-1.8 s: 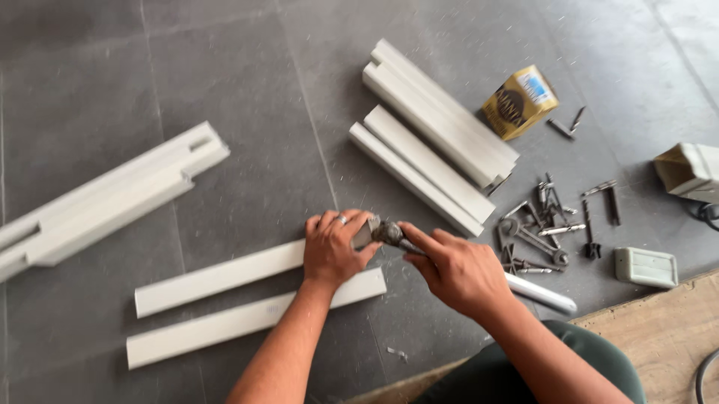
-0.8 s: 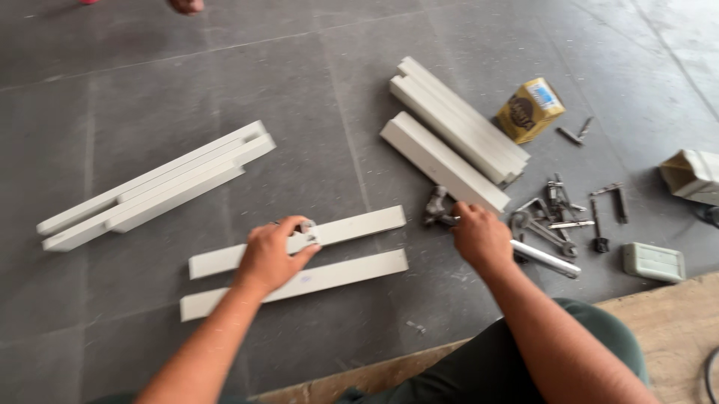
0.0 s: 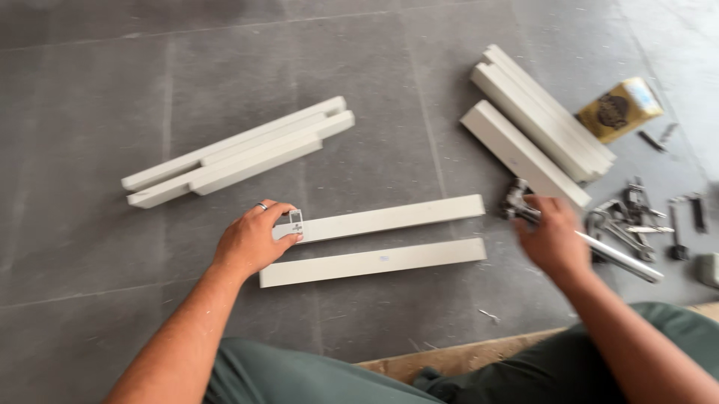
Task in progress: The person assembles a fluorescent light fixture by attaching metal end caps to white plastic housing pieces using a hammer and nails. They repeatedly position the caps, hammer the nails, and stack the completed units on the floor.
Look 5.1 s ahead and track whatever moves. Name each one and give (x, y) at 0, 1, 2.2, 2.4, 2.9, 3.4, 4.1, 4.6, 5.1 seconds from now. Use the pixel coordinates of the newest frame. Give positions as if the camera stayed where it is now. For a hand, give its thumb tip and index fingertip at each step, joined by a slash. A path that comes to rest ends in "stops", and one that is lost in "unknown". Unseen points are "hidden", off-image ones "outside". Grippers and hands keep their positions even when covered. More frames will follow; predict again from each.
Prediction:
ball-peen hammer with silver handle: (579, 238) (584, 236) (584, 236) (584, 236) (584, 236) (584, 236) (575, 240) (569, 235) (570, 253)
small metal end cap: (292, 223) (379, 245) (447, 251) stops
long white housing channel: (373, 261) (370, 263) (370, 272) (369, 273) (370, 273) (368, 275) (370, 274) (368, 274) (364, 273)
left hand: (300, 238)/(292, 212) (390, 262)/(380, 234) (453, 263)/(445, 237) (451, 264)/(444, 239) (452, 265)/(443, 240) (451, 265)/(444, 241) (455, 263)/(447, 239) stops
right hand: (515, 220)/(526, 196) (463, 245)/(463, 230) (481, 207)/(486, 188) (479, 204)/(483, 186) (474, 205)/(479, 187) (473, 205)/(478, 188) (502, 229)/(499, 209) (517, 236)/(517, 218) (520, 268)/(540, 260)

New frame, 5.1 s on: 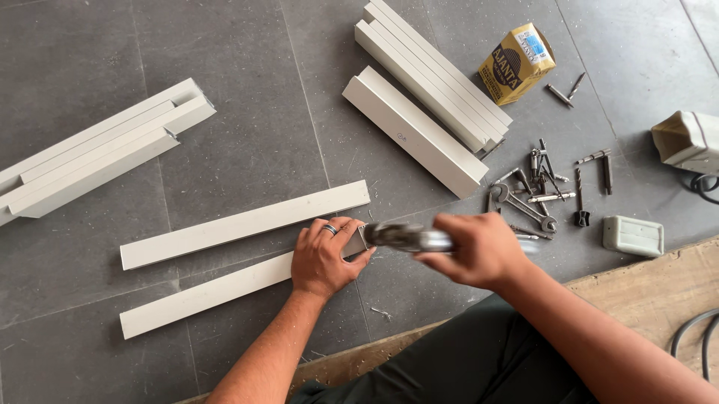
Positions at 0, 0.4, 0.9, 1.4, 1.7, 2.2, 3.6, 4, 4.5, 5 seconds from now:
ball-peen hammer with silver handle: (449, 241) (458, 217) (467, 231) stops
small metal end cap: (357, 239) (359, 234) (332, 215) (294, 199) (305, 196) (349, 178) (344, 189) stops
left hand: (369, 251)/(356, 225) (370, 244)/(352, 220) (346, 226)/(324, 201) (308, 210)/(288, 191) (317, 206)/(294, 185) (365, 191)/(338, 186) (358, 200)/(340, 175) (352, 202)/(339, 175) stops
right hand: (413, 257)/(440, 244) (408, 203)/(434, 201) (409, 207)/(425, 188) (356, 189)/(356, 180) (352, 166)/(363, 165) (360, 170)/(351, 156) (366, 159)/(365, 152) (366, 181)/(354, 174) (395, 147)/(388, 141) (396, 147)/(389, 140)

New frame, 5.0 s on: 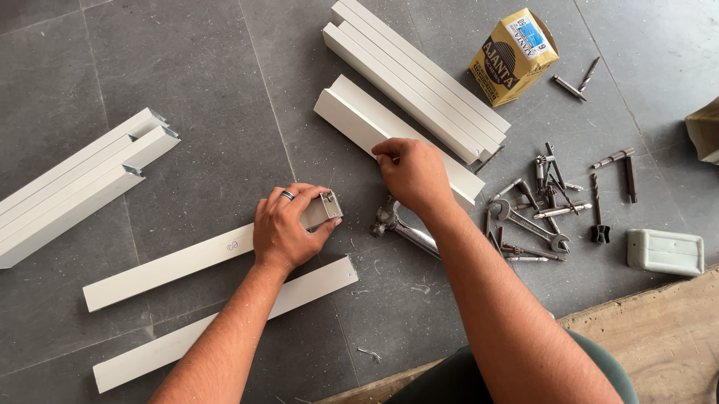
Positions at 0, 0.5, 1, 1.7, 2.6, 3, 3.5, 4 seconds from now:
ball-peen hammer with silver handle: (455, 261) (455, 261) (455, 261) (462, 262) (447, 222) (456, 226) (458, 233) (458, 233)
small metal end cap: (326, 208) (327, 207) (328, 206) (334, 204) (340, 202) (319, 186) (377, 208) (388, 190)
long white housing channel: (226, 324) (226, 324) (226, 324) (226, 324) (226, 324) (226, 324) (226, 324) (222, 293)
left hand: (337, 221)/(324, 193) (337, 221)/(326, 194) (339, 221)/(327, 193) (344, 217)/(333, 190) (352, 214)/(340, 186) (337, 198)/(320, 175) (352, 277)/(331, 223) (276, 254)/(277, 243)
right hand: (384, 158)/(376, 149) (386, 160)/(380, 148) (387, 161)/(383, 148) (423, 242)/(432, 223) (395, 181)/(408, 157) (401, 207)/(413, 183) (365, 218)/(370, 201) (380, 196)/(384, 177)

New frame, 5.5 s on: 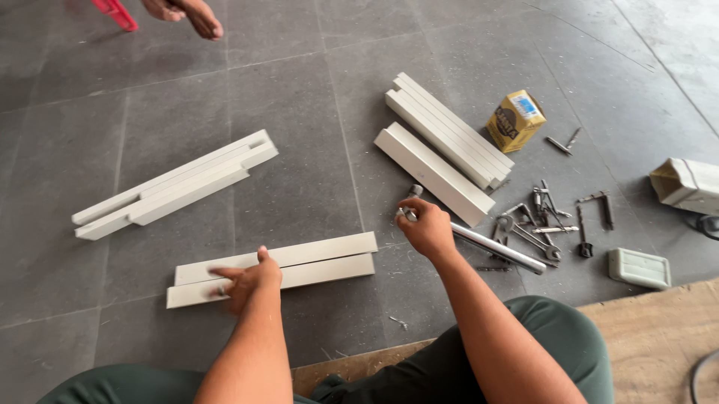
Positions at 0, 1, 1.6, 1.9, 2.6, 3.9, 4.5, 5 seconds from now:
small metal end cap: (407, 213) (378, 237) (365, 231) (349, 228) (369, 235) stops
long white housing channel: (276, 258) (286, 265) (286, 265) (289, 269) (280, 262) stops
left hand: (265, 247)/(203, 262) (385, 254)/(379, 220) (379, 249)/(369, 219) (367, 238)/(354, 216) (379, 249)/(367, 221) (382, 249)/(367, 226) stops
right hand: (397, 217)/(400, 203) (388, 242)/(370, 222) (384, 238)/(372, 202) (399, 257)/(380, 231) (403, 223)/(396, 205) (401, 216)/(396, 200) (407, 217)/(404, 199) (444, 253)/(444, 235)

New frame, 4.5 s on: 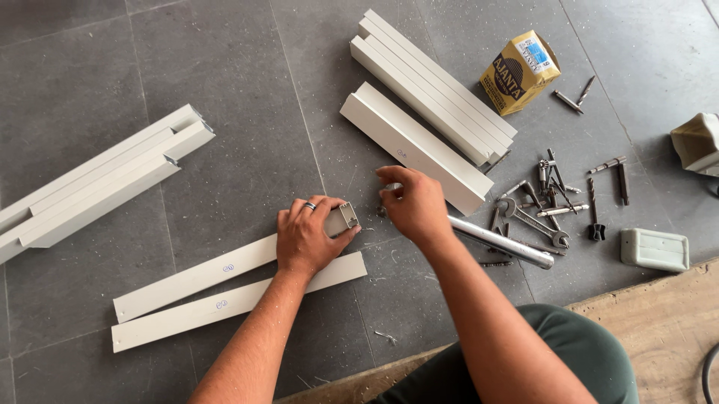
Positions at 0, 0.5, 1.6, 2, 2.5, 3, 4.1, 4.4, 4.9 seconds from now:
ball-peen hammer with silver handle: (469, 229) (464, 227) (443, 244) (438, 215) (449, 206) (447, 213) (445, 216) (447, 215) (459, 270)
small metal end cap: (344, 218) (340, 220) (349, 217) (346, 214) (349, 262) (351, 260) (351, 264) (351, 263) (357, 261)
left hand: (358, 230)/(340, 205) (354, 232)/(337, 207) (363, 231)/(346, 203) (364, 223)/(343, 201) (360, 276)/(346, 245) (363, 275)/(349, 244) (365, 276)/(348, 248) (366, 276)/(349, 248) (369, 273)/(355, 245)
right hand: (386, 194)/(381, 172) (430, 229)/(429, 207) (388, 235)/(410, 224) (394, 197)/(417, 194) (397, 179)/(421, 180) (387, 190)/(411, 188) (380, 196)/(406, 194) (382, 196)/(408, 194) (413, 277)/(428, 257)

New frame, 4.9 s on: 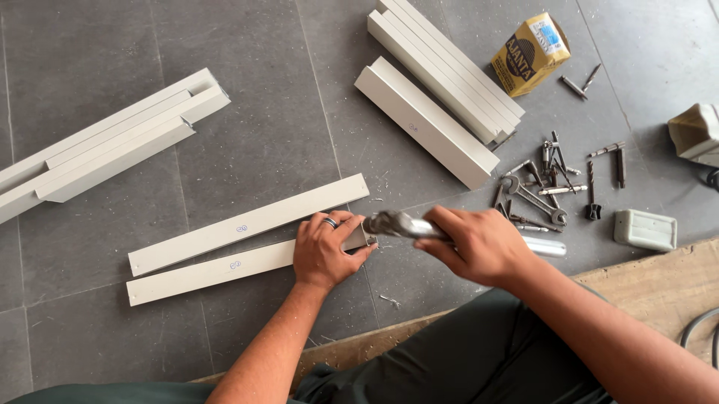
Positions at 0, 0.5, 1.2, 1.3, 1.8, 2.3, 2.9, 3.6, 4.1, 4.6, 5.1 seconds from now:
ball-peen hammer with silver handle: (466, 237) (465, 217) (473, 220) stops
small metal end cap: (362, 235) (362, 231) (330, 195) (320, 194) (311, 198) (327, 188) (348, 197) (346, 196) (348, 199) (353, 188) (353, 191)
long white housing channel: (249, 224) (249, 224) (249, 224) (249, 224) (243, 219) stops
left hand: (372, 247)/(360, 219) (376, 243)/(361, 215) (340, 207)/(317, 186) (334, 203)/(311, 184) (329, 204)/(303, 182) (341, 201)/(320, 175) (352, 211)/(342, 185) (365, 211)/(344, 180) (360, 217)/(349, 185) (365, 205)/(351, 175) (364, 205)/(353, 178)
right hand: (419, 246)/(433, 229) (414, 211)/(437, 205) (372, 242)/(364, 220) (371, 232)/(366, 218) (364, 188)/(355, 177) (366, 177)/(365, 158) (354, 181)/(351, 184) (356, 181)/(355, 168) (380, 156)/(378, 145) (385, 188)/(372, 185) (386, 192)/(367, 191)

